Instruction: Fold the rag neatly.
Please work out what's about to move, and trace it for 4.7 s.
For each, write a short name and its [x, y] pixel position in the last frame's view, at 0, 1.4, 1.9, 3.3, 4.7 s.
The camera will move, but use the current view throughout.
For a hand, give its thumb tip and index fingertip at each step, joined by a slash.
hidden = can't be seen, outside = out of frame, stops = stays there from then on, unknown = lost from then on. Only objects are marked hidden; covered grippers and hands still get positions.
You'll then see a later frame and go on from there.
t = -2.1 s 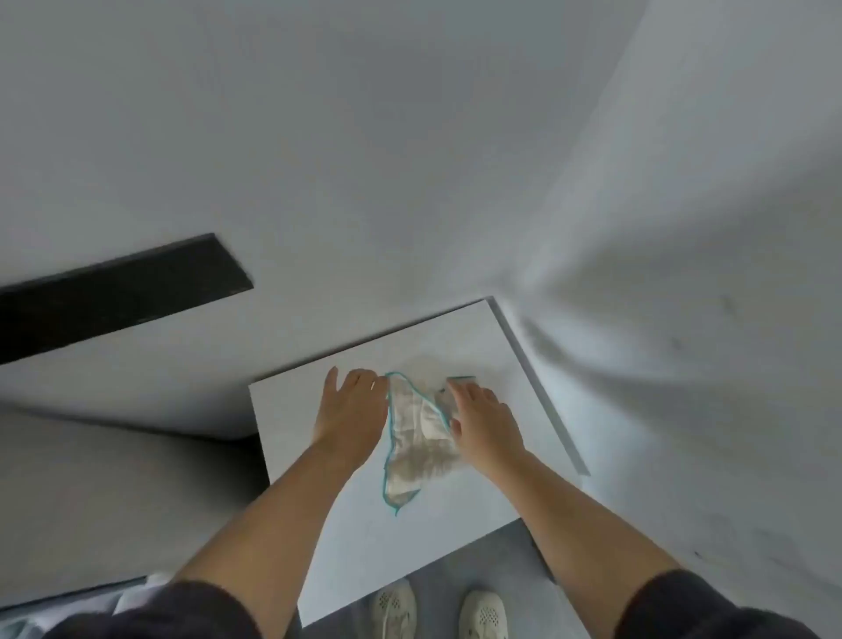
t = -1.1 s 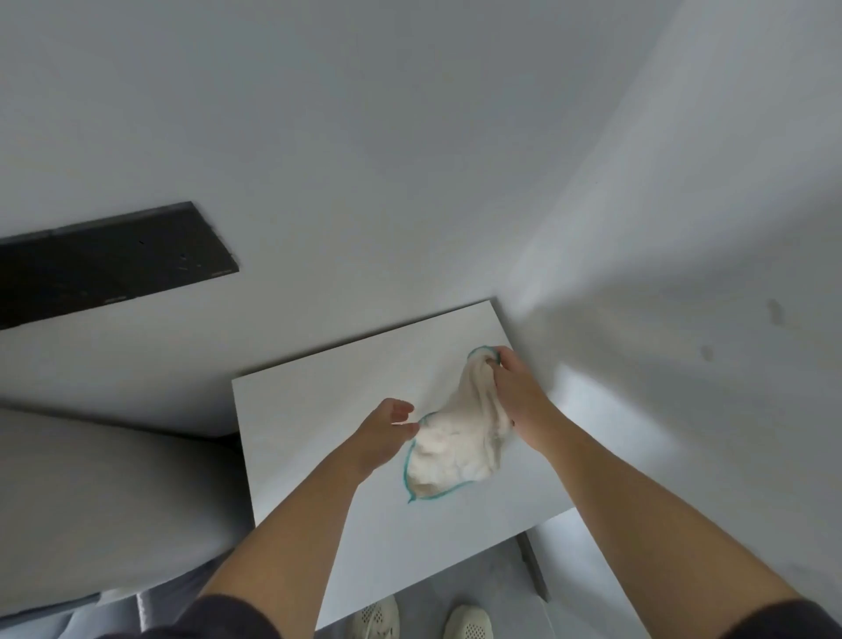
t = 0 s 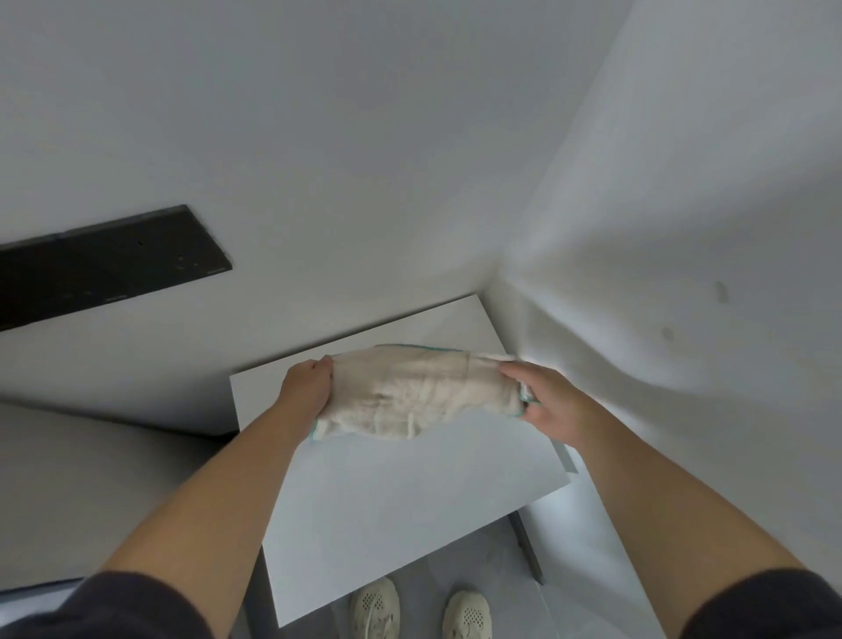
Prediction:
beige rag with teal trim: [414, 387] [419, 369] [413, 415] [423, 385] [428, 375]
left hand: [325, 355]/[336, 369] [323, 350]/[328, 347] [319, 450]/[322, 444] [321, 328]/[329, 344] [375, 335]/[366, 339]
right hand: [494, 378]/[486, 371] [516, 367]/[502, 342] [501, 440]/[497, 436] [526, 333]/[510, 345] [469, 316]/[470, 315]

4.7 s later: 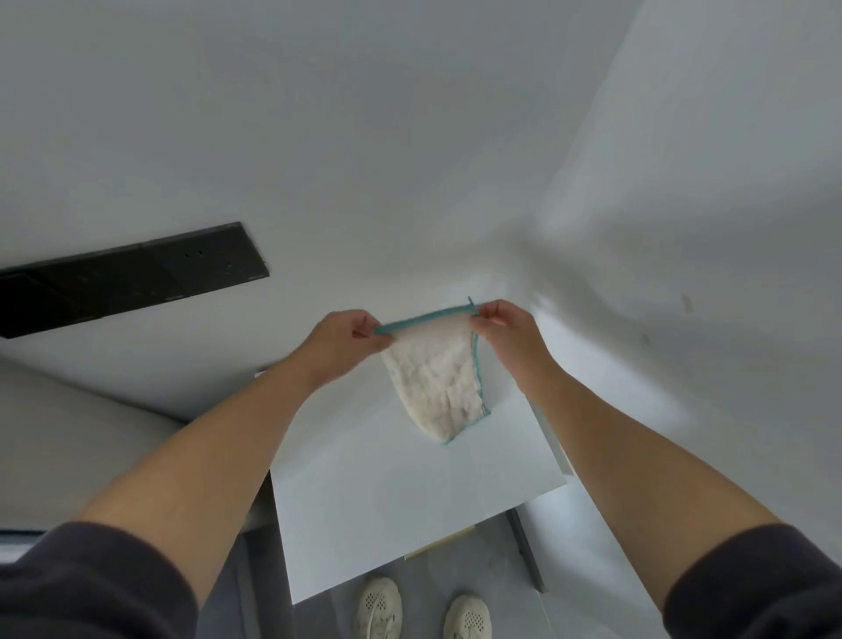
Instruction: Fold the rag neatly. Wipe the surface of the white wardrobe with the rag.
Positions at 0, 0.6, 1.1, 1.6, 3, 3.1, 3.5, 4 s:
beige rag with teal trim: [435, 372] [435, 391] [433, 422] [434, 421] hidden hidden hidden hidden
left hand: [390, 338]/[382, 341] [398, 386]/[393, 389] [399, 392]/[399, 396] [414, 386]/[405, 382] unknown
right hand: [473, 323]/[473, 321] [480, 386]/[477, 389] [474, 407]/[473, 409] [465, 391]/[470, 386] unknown

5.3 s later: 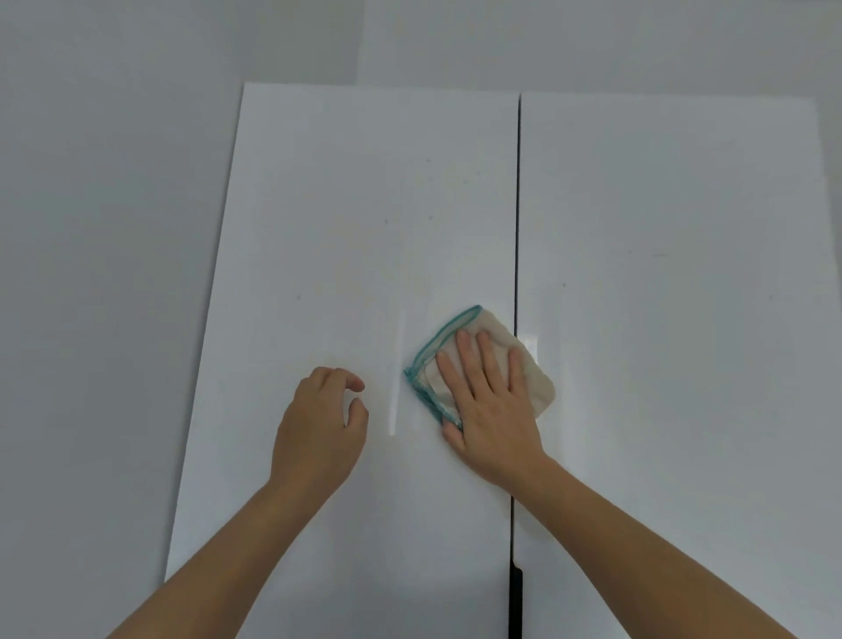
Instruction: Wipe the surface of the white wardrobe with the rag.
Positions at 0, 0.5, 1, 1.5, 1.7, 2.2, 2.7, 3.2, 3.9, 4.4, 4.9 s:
beige rag with teal trim: [479, 369] [479, 307] [485, 195] [488, 142] [490, 131] [488, 121] [399, 114] [311, 109] [290, 134] [282, 180] [273, 224]
left hand: [352, 397]/[361, 384] [361, 329]/[370, 316] [350, 247]/[358, 235] [315, 170]/[316, 175] [290, 162]/[291, 167] [223, 127]/[232, 77] [215, 122]/[216, 66] [206, 111]/[201, 47] [208, 111]/[200, 47] [207, 116]/[200, 50] [211, 125]/[213, 68]
right hand: [447, 415]/[447, 355] [440, 327]/[447, 278] [447, 204]/[460, 157] [450, 143]/[468, 98] [451, 128]/[474, 84] [444, 115]/[477, 72] [349, 111]/[374, 65] [267, 116]/[271, 71] [241, 160]/[241, 109] [237, 208]/[231, 154] [243, 266]/[221, 217]

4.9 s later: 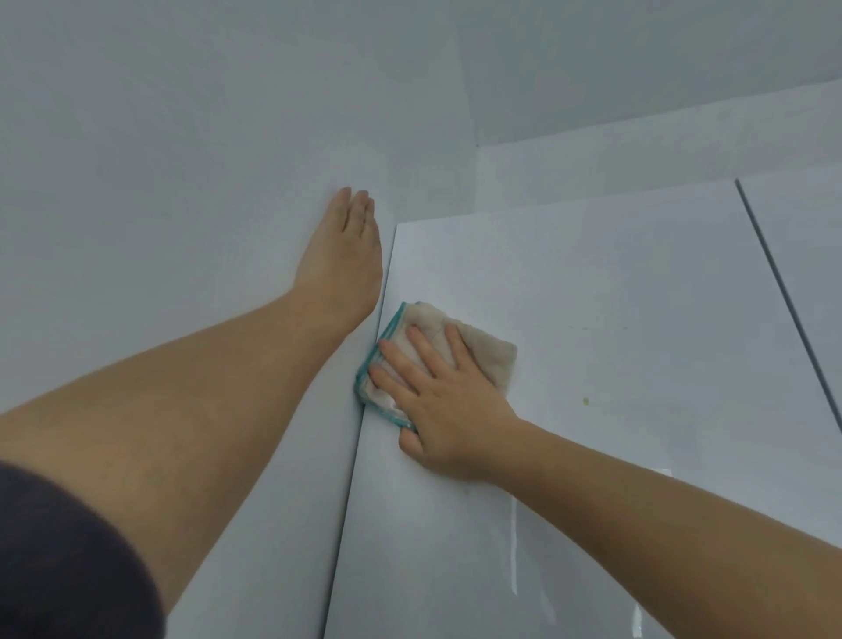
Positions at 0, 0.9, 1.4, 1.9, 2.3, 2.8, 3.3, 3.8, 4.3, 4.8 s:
beige rag with teal trim: [433, 365] [506, 246] [507, 279] [505, 364] [536, 321] [598, 239] [633, 303] [655, 392] [593, 325] [481, 380]
left hand: [372, 263]/[379, 209] [374, 273]/[385, 227] [378, 275]/[393, 228] [392, 321]/[420, 278] [381, 335]/[416, 287] [383, 335]/[417, 287] [385, 333]/[418, 289] [383, 334]/[416, 289] [381, 334]/[415, 288] [376, 318]/[417, 281]
right hand: [400, 422]/[372, 360] [468, 262]/[459, 218] [479, 304]/[455, 261] [496, 419]/[448, 373] [532, 353]/[477, 303] [565, 258]/[553, 207] [609, 336]/[577, 271] [637, 447]/[584, 374] [554, 354]/[530, 294] [451, 426]/[431, 357]

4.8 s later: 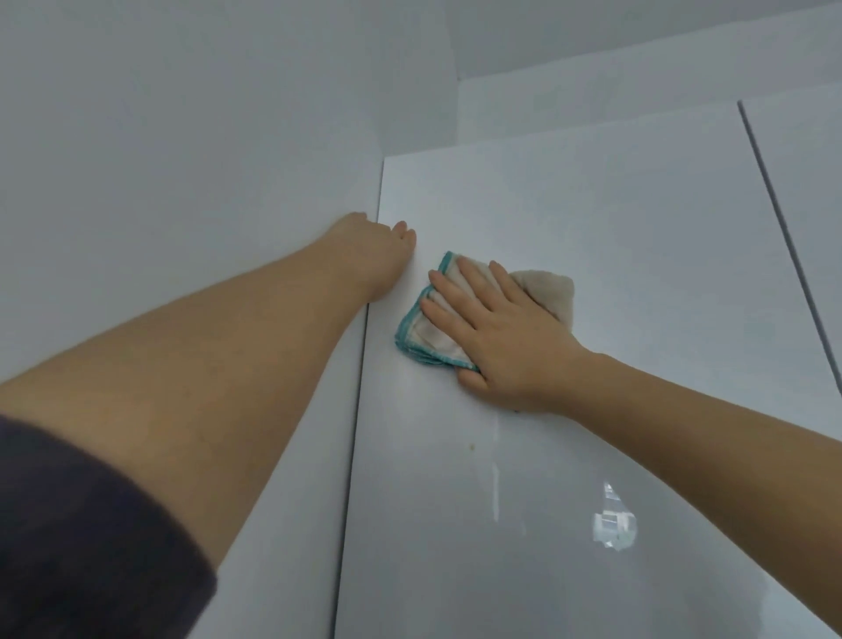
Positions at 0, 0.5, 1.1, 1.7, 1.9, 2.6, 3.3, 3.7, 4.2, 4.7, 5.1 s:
beige rag with teal trim: [482, 316] [431, 362] [420, 413] [481, 423] [548, 311] [619, 472] [666, 281] [723, 456] [736, 281] [767, 386] [795, 525]
left hand: [370, 259]/[410, 220] [369, 260]/[417, 217] [362, 263]/[417, 224] [368, 261]/[408, 224] [371, 260]/[413, 224] [465, 324]/[449, 274] [471, 335]/[452, 284] stops
right hand: [454, 362]/[429, 297] [407, 409]/[387, 349] [405, 471]/[367, 405] [482, 477]/[423, 411] [535, 354]/[490, 290] [629, 546]/[545, 460] [649, 324]/[599, 257] [714, 525]/[644, 427] [715, 314]/[675, 241] [744, 430]/[705, 334] [744, 568]/[723, 460]

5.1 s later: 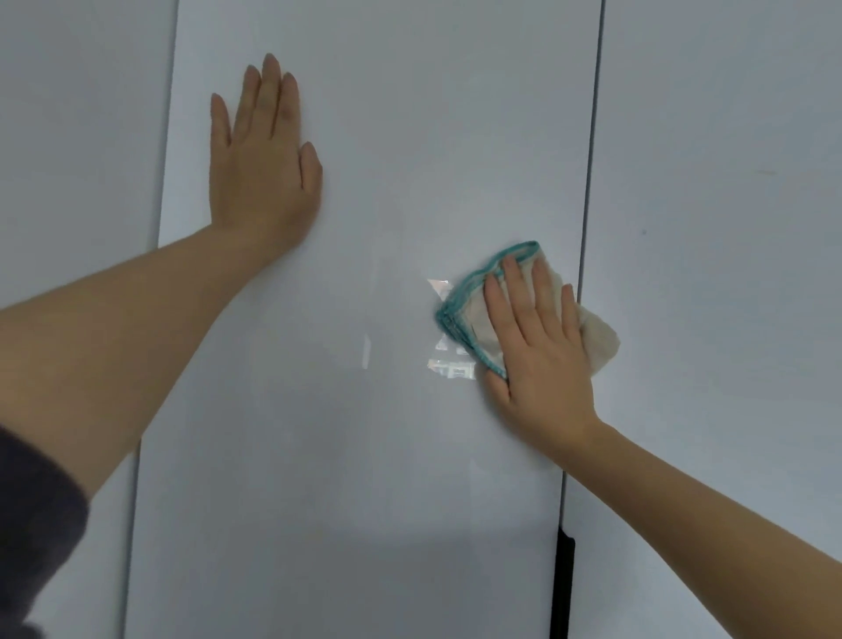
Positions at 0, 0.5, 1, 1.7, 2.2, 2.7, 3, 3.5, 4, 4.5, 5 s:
beige rag with teal trim: [524, 318] [463, 368] [335, 273] [224, 356] [233, 467] [319, 389] [400, 308] [405, 502] [456, 375] [522, 355] [497, 418]
left hand: [298, 141]/[277, 73] [241, 195]/[256, 144] [203, 126]/[234, 121] [161, 159]/[237, 102] [183, 175]/[230, 108] [204, 231]/[224, 151] [205, 259]/[222, 191] [201, 264]/[219, 197] [196, 269]/[216, 198] [201, 263]/[217, 199] [205, 267]/[218, 200]
right hand: [486, 347]/[494, 275] [437, 411]/[400, 353] [309, 323]/[275, 255] [205, 394]/[156, 340] [231, 503]/[167, 465] [315, 426]/[254, 381] [381, 348]/[341, 290] [403, 529]/[345, 503] [447, 398]/[396, 362] [492, 392]/[468, 331] [494, 436]/[437, 407]

